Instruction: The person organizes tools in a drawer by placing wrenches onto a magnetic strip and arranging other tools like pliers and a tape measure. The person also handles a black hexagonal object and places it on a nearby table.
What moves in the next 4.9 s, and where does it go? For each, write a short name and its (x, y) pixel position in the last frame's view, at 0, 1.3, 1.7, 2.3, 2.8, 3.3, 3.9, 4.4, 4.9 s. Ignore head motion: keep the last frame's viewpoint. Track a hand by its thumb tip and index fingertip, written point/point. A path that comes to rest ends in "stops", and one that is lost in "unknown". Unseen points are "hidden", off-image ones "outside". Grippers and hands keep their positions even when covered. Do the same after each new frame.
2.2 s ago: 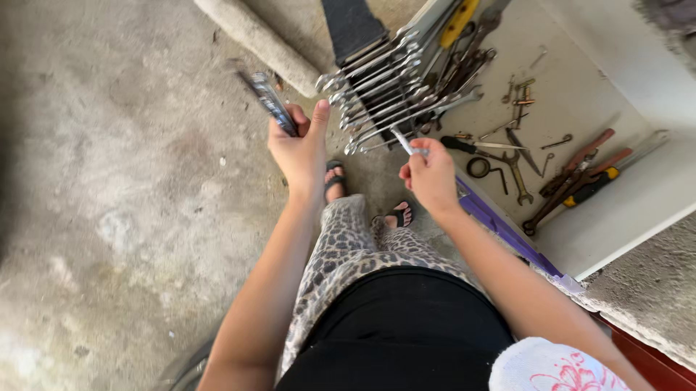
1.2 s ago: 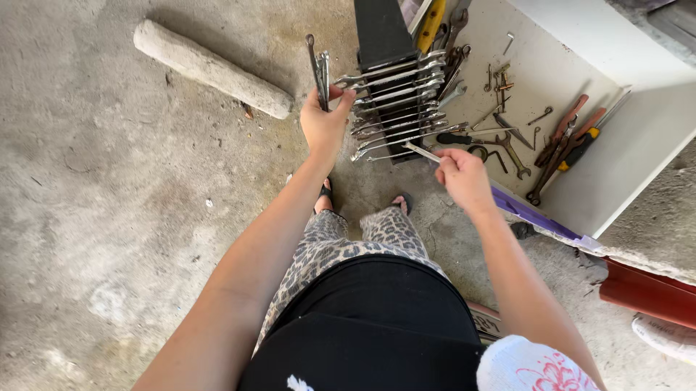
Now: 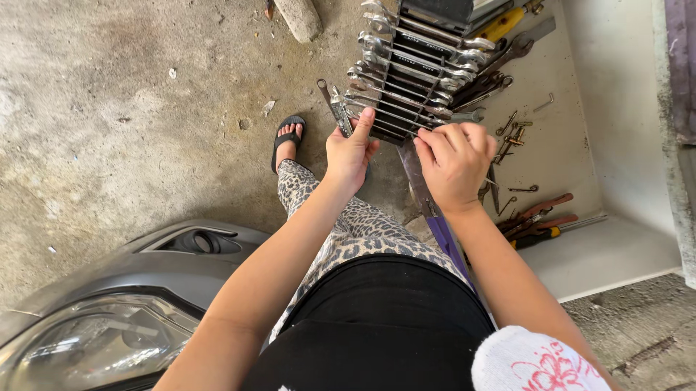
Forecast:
black BGT holder with spanner set: (414, 76) (414, 85) (413, 87) (465, 63) (465, 63) (485, 64) (460, 64) (468, 67) (484, 67)
bunch of small wrenches: (338, 112) (335, 113) (330, 119) (423, 104) (270, 97) outside outside (394, 3) outside
small silver wrench: (405, 130) (401, 138) (413, 144) (435, 134) hidden hidden hidden hidden hidden
left hand: (367, 112)/(361, 125) (370, 117)/(361, 127) (347, 121)/(360, 125) (420, 121)/(438, 137) (296, 97)/(307, 116) (388, 24)/(371, 30) (391, 18)/(373, 31) (415, 34)/(402, 42) (440, 25)/(423, 26)
right hand: (418, 138)/(422, 135) (414, 144)/(417, 141) (431, 152)/(436, 152) (466, 126)/(470, 114) outside (440, 158)/(449, 153) (420, 125)/(434, 128) (430, 121)/(437, 125) (442, 116)/(440, 120)

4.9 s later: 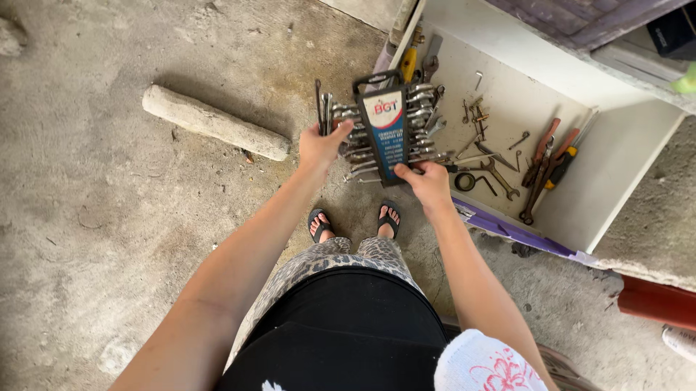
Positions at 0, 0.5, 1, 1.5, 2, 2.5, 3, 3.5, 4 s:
black BGT holder with spanner set: (388, 133) (380, 133) (370, 123) stops
bunch of small wrenches: (324, 112) (308, 115) (269, 105) (452, 146) (464, 168) (458, 152) (472, 144) (517, 163) (567, 185)
brownish open-end wrench: (499, 179) (499, 179) (490, 178) (483, 180) (473, 181) (477, 168) (491, 165) hidden hidden
dark pointed metal blade: (496, 156) (496, 156) (496, 156) (496, 156) (496, 156) (484, 151) (603, 150) (686, 178) (661, 210)
left hand: (349, 124)/(342, 129) (335, 121)/(329, 126) (289, 106)/(298, 119) (465, 153)/(459, 166) (469, 169)/(462, 188) (461, 159)/(457, 179) (475, 150)/(467, 172) (556, 181)/(526, 179) (577, 195)/(541, 191)
right hand: (396, 167)/(399, 167) (378, 174)/(382, 174) (483, 190)/(490, 182) (482, 201)/(490, 203) (494, 166)/(492, 163) (471, 157)/(481, 143) (629, 133)/(607, 154) outside/(674, 168) (694, 192)/(631, 205)

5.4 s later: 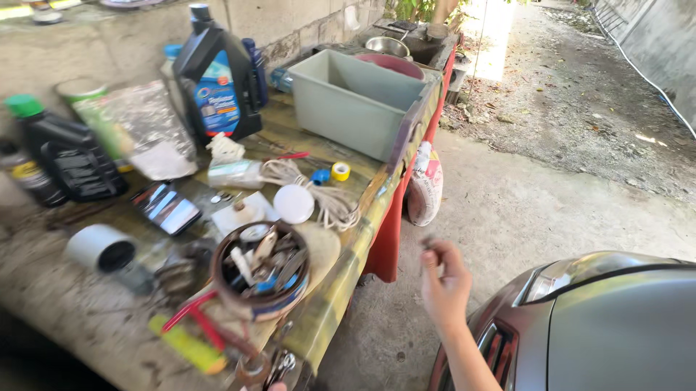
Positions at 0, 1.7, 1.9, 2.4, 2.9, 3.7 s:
bunch of small wrenches: (281, 369) (331, 229) (297, 328) outside outside outside
brownish open-end wrench: (250, 375) (337, 258) (302, 363) outside outside outside
dark pointed metal blade: (431, 250) hidden (334, 204) outside hidden hidden
long rusty wrench: (281, 367) (281, 367) (281, 367) (281, 367) (300, 348) outside
left hand: (280, 365)/(282, 366) (339, 235)/(359, 253) (304, 343)/(321, 341) outside outside outside
right hand: (426, 251)/(426, 244) (377, 127)/(376, 120) (328, 219)/(327, 216) outside outside outside

